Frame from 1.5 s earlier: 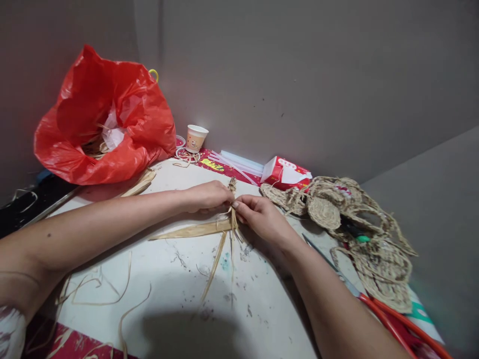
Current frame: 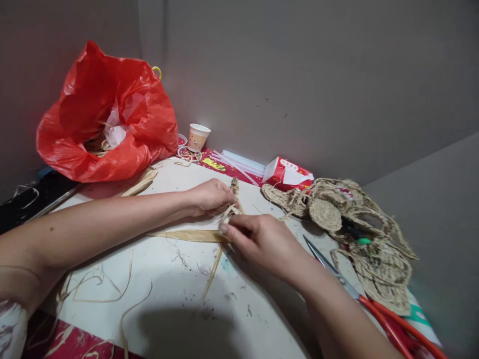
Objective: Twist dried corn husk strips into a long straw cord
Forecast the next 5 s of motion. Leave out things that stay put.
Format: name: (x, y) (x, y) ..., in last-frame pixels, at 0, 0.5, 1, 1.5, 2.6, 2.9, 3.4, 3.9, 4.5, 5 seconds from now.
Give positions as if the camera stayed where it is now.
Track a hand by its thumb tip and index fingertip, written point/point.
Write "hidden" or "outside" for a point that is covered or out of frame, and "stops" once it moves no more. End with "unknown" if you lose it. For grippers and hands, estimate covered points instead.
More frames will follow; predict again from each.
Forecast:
right hand: (229, 221)/(240, 238) (231, 196)/(235, 209) (237, 192)/(239, 211) (265, 193)/(260, 199) unknown

